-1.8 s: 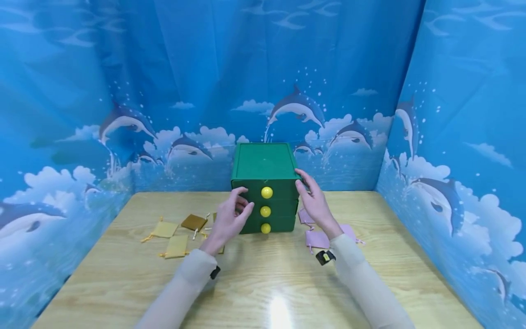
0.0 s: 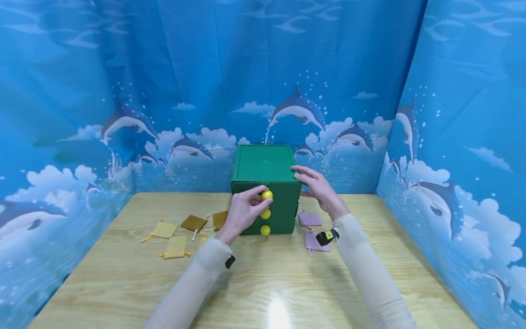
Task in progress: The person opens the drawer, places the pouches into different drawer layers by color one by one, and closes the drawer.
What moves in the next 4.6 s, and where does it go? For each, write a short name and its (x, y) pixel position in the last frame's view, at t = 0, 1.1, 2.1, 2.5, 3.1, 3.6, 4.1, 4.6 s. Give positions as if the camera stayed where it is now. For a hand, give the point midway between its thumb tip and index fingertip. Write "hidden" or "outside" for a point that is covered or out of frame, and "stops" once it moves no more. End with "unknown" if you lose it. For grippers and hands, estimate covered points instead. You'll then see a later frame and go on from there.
green drawer with yellow knob: (265, 192) (267, 197) (268, 202) (268, 205) stops
left hand: (271, 197) (272, 206) (273, 216) (273, 221) (273, 223) (273, 224) (259, 221) (234, 224)

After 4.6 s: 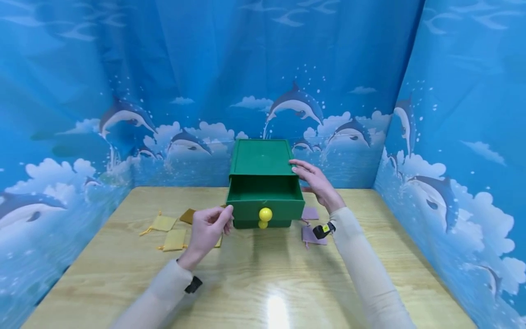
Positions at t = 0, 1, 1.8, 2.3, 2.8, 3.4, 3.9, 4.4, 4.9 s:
yellow drawstring pouch: (216, 241) (216, 241) (216, 241) (211, 238) (214, 240) (218, 231) (218, 212) (216, 187) (213, 171)
left hand: (231, 217) (213, 215) (206, 234) (204, 238) (206, 238) (210, 222) (208, 208) (201, 185) (201, 175)

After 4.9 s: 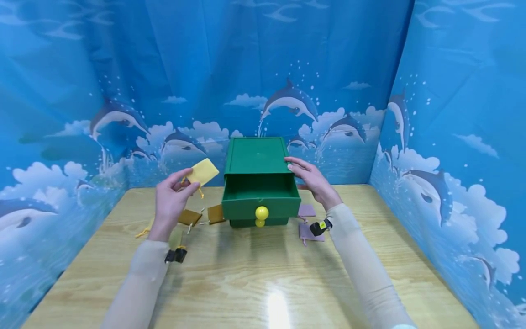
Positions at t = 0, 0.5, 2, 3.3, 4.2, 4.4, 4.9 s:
yellow drawstring pouch: (203, 172) (212, 165) (256, 176) (275, 189) (279, 196) stops
left hand: (195, 175) (204, 170) (245, 172) (269, 185) (270, 184) (270, 184) (256, 180)

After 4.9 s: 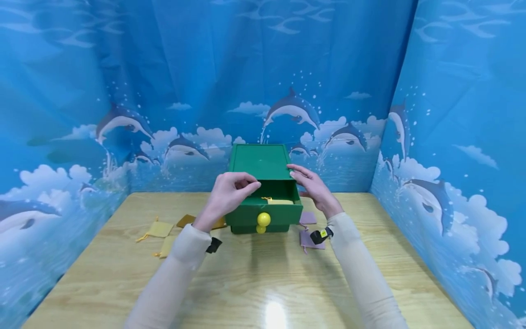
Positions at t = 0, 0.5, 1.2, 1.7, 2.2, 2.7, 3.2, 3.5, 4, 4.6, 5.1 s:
yellow drawstring pouch: (168, 246) (168, 246) (168, 246) (168, 246) (168, 246) (168, 246) (168, 246) (172, 249) (175, 251) (182, 247) (194, 227)
left hand: (259, 186) (242, 185) (212, 196) (199, 209) (194, 220) (184, 236) (175, 244) (174, 248) (176, 250) (183, 241) (193, 221)

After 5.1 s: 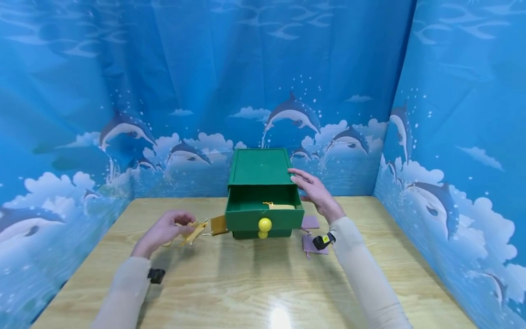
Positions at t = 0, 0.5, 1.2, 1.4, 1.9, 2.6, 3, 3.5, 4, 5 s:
yellow drawstring pouch: (194, 232) (201, 214) (211, 199) (217, 197) (227, 195) (241, 194) (249, 200) (254, 206) stops
left hand: (194, 226) (200, 207) (208, 194) (213, 192) (222, 189) (238, 188) (248, 195) (251, 198) (240, 189) (201, 193)

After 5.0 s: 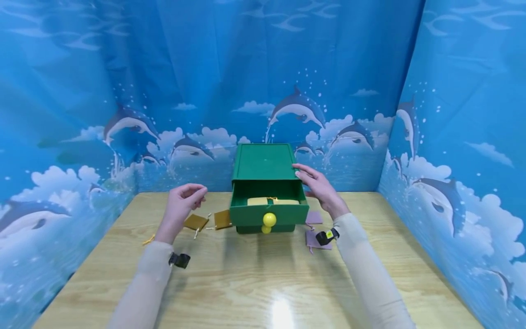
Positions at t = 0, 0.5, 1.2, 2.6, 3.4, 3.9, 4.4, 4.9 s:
yellow drawstring pouch: (167, 232) (167, 232) (167, 232) (169, 232) (173, 237) (177, 231) (185, 220) (195, 208)
left hand: (205, 189) (196, 195) (184, 214) (164, 230) (165, 235) (169, 230) (177, 219) (186, 208)

